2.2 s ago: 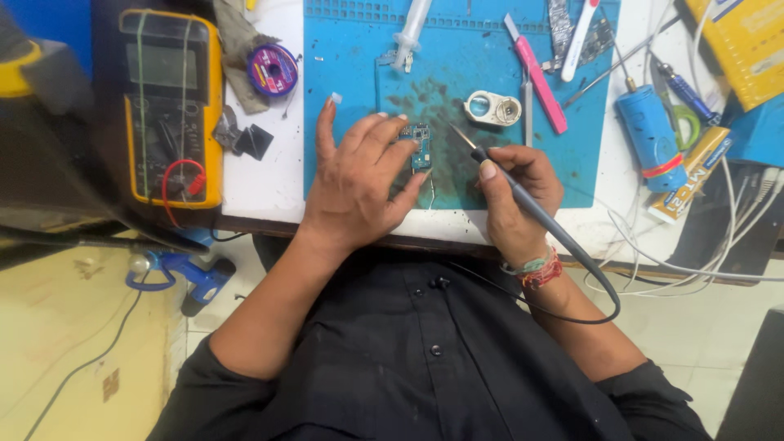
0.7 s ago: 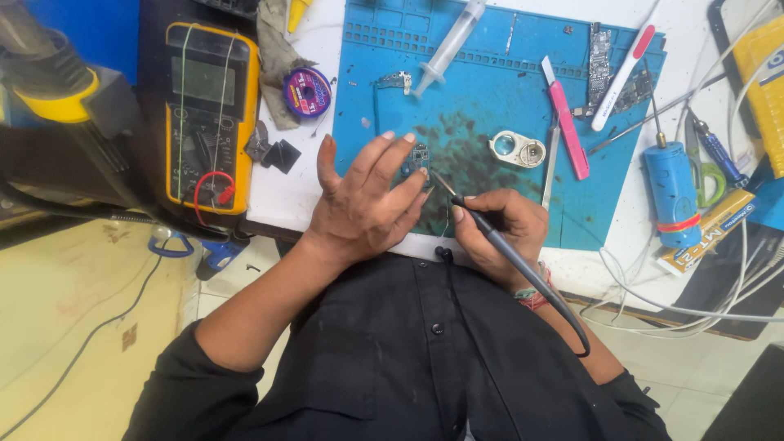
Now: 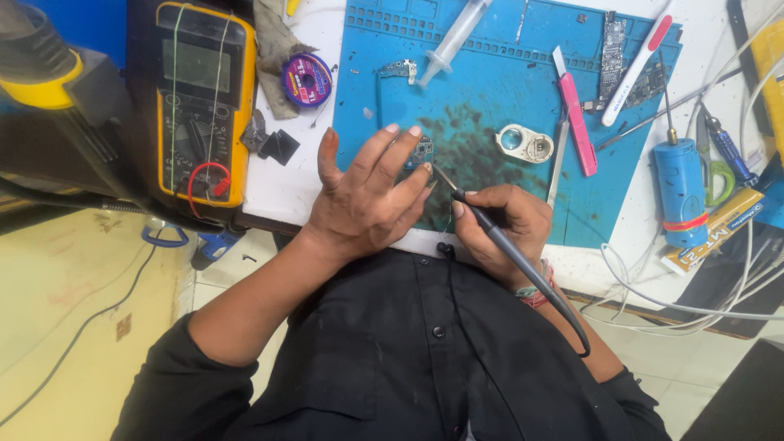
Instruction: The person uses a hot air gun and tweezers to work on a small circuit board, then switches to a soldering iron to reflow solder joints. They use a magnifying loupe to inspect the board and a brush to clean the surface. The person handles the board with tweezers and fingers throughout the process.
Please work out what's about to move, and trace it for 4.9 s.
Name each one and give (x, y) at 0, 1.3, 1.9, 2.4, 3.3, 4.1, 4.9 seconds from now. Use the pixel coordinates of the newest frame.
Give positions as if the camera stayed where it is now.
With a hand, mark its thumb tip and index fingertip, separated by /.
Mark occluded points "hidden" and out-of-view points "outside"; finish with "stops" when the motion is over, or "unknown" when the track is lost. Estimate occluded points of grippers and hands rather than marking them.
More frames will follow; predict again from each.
left hand: (422, 190)/(421, 169) (423, 191)/(420, 169) (423, 192)/(420, 171) (422, 191)/(420, 170) (422, 191)/(419, 170) (423, 190)/(417, 172) (410, 183)/(394, 162)

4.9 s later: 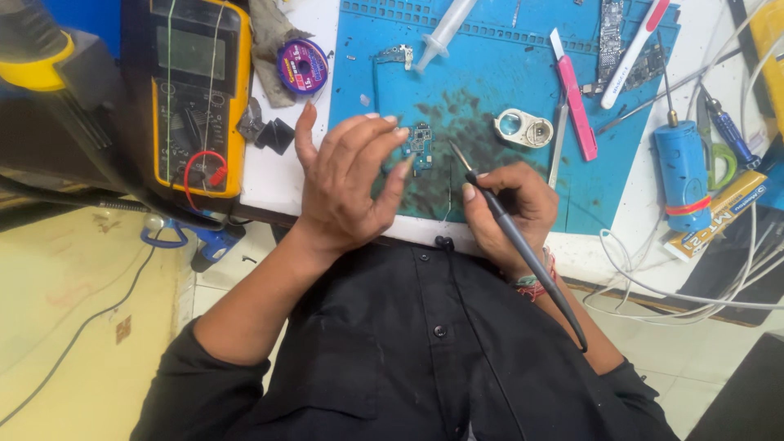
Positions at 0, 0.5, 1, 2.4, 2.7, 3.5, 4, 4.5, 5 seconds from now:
grey soldering iron: (510, 228) (512, 224) (501, 227) (496, 222) stops
left hand: (413, 170)/(396, 148) (423, 173)/(418, 127) (421, 181)/(415, 166) stops
right hand: (471, 186)/(486, 180) (475, 185)/(488, 176) (459, 193)/(470, 187) (455, 188)/(466, 182) stops

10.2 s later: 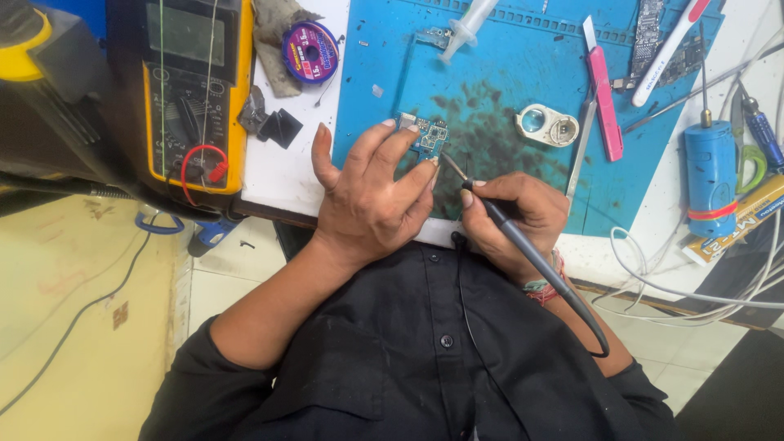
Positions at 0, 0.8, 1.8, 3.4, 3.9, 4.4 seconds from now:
grey soldering iron: (511, 230) (511, 231) (511, 231) (450, 169) hidden hidden
small blue circuit board: (431, 137) (432, 136) (432, 137) (407, 152) (391, 133) hidden
left hand: (431, 180)/(428, 163) (431, 179)/(428, 164) (432, 179)/(427, 163) (414, 199)/(409, 185) (291, 212)/(319, 183) (280, 237)/(192, 232)
right hand: (468, 193)/(479, 186) (468, 194)/(478, 188) (467, 194)/(478, 188) (388, 117)/(399, 86) unknown

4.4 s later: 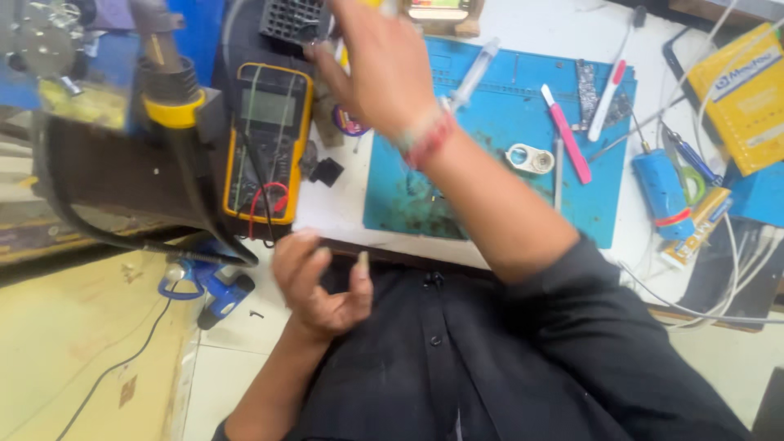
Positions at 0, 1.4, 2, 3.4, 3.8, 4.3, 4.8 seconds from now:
white and red toothbrush: (610, 88) (627, 76) (553, 159) (528, 189) (544, 182) (529, 186) (527, 199)
left hand: (359, 259)/(318, 242) (441, 211)/(433, 169) (445, 209)/(437, 165) (444, 210)/(439, 175) (449, 211)/(441, 165) (446, 207)/(436, 163) (451, 209)/(441, 168)
right hand: (324, 69)/(333, 23) (634, 69)/(645, 51) (529, 157)/(529, 143) (493, 198)/(472, 184) (511, 183)/(498, 172) (484, 197)/(469, 183) (487, 204)/(470, 192)

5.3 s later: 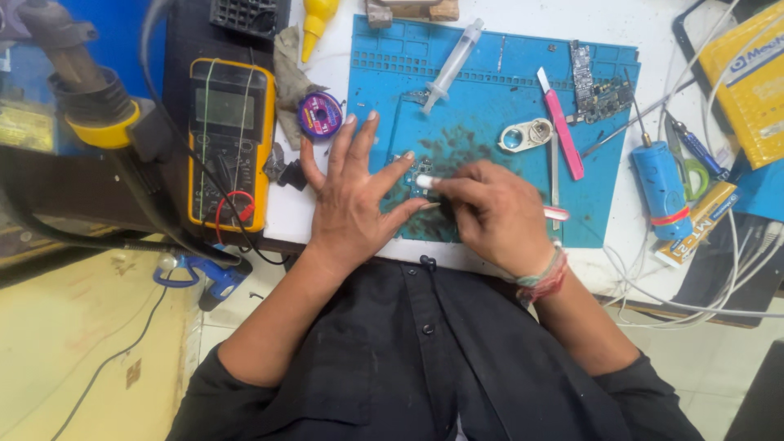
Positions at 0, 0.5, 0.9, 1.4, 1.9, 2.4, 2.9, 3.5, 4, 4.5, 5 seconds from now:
right hand: (458, 201)/(438, 190) (454, 198)/(436, 187) (454, 190)/(434, 179) (462, 196)/(450, 184) (436, 191)/(441, 182) stops

